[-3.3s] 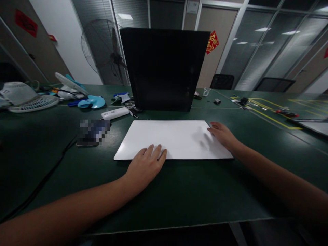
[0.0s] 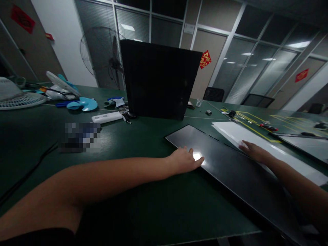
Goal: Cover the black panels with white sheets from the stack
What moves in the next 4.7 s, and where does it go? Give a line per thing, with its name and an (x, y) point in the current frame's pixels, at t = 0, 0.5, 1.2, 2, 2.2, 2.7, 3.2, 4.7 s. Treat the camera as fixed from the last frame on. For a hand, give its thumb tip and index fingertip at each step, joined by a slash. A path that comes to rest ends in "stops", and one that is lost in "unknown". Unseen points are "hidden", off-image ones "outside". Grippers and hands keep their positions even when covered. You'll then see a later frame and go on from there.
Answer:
black display panel: (231, 167) (162, 154) (178, 168) stops
glossy white sheet: hidden (255, 146) (257, 147) (168, 145) (169, 147) (164, 147) (164, 147) hidden
thin white sheet: hidden hidden hidden (253, 152) (253, 152) (253, 152) (215, 135) (165, 146)
left hand: (190, 165)/(203, 160) (137, 180)/(157, 166) (149, 174)/(153, 160) (150, 173)/(155, 160) (149, 169)/(152, 161) (150, 167)/(148, 152) (150, 167)/(148, 151) (148, 164)/(142, 153)

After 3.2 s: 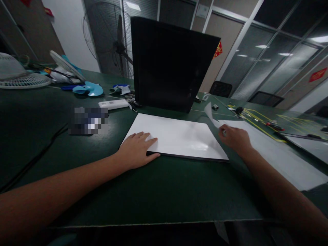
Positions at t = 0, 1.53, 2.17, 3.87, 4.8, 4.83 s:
thin white sheet: (225, 128) (174, 135) (174, 135) hidden hidden hidden
translucent white sheet: (272, 150) (272, 150) (226, 123) (176, 136) stops
matte white sheet: hidden hidden (274, 153) (274, 153) (267, 146) (266, 146)

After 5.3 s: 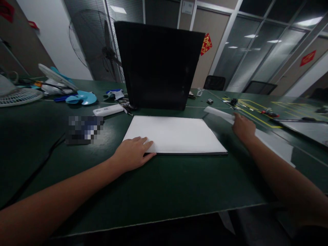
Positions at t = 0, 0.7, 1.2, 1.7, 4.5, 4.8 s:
matte white sheet: (249, 130) (188, 136) (192, 136) (182, 136) hidden (173, 135)
left hand: (155, 153)/(153, 144) (156, 154)/(151, 141) (155, 153)/(151, 141) (156, 155)/(151, 136) unknown
right hand: (236, 121)/(235, 114) (198, 145)/(189, 138) (225, 125)/(230, 128) unknown

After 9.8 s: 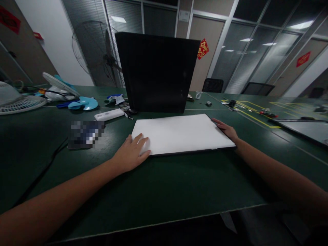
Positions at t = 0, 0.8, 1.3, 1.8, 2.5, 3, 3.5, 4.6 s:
black display panel: (182, 153) (182, 150) (187, 166) (202, 181) (220, 146) (214, 136) (193, 145) (174, 147)
matte white sheet: (177, 134) (175, 134) (184, 145) (214, 160) (235, 135) (241, 130) (247, 128) (185, 131)
left hand: (149, 151)/(148, 139) (147, 150)/(153, 148) (154, 162)/(160, 161) (172, 165)/(176, 167) (200, 134)/(200, 135) (199, 136)/(206, 135) (160, 168)/(171, 158) (144, 153)/(160, 157)
right hand: (216, 124)/(211, 120) (214, 131)/(208, 127) (219, 132)/(221, 134) (234, 128)/(235, 129) (216, 143)/(210, 134) (220, 130)/(218, 125) (222, 125)/(226, 121) (180, 146)/(172, 141)

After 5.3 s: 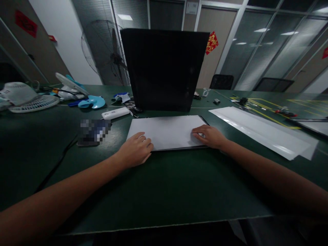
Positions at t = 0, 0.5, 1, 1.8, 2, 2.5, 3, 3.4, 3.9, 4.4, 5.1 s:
thin white sheet: hidden hidden hidden (260, 130) (260, 130) (260, 130) (260, 130) (258, 131) (217, 111) (184, 131) (175, 133)
translucent white sheet: (256, 128) (256, 128) (260, 129) (185, 128) (184, 130) (175, 132) (171, 132) (171, 132) (171, 132) (171, 132) hidden
left hand: (150, 153)/(151, 147) (151, 151)/(159, 145) (151, 151)/(159, 146) (151, 152)/(159, 146) (152, 151)/(160, 147) (152, 152)/(164, 149) (151, 152)/(161, 150) (151, 153)/(163, 150) (151, 153)/(162, 150) (152, 154)/(161, 151) (154, 153)/(164, 152)
right hand: (193, 136)/(190, 135) (229, 123)/(236, 117) (235, 126)/(237, 126) (192, 142)/(184, 139) (192, 143)/(184, 139) (188, 149)/(179, 145) (230, 124)/(239, 120) (233, 125)/(235, 125) (218, 120)/(216, 115) (192, 143)/(182, 138) (187, 149)/(176, 141)

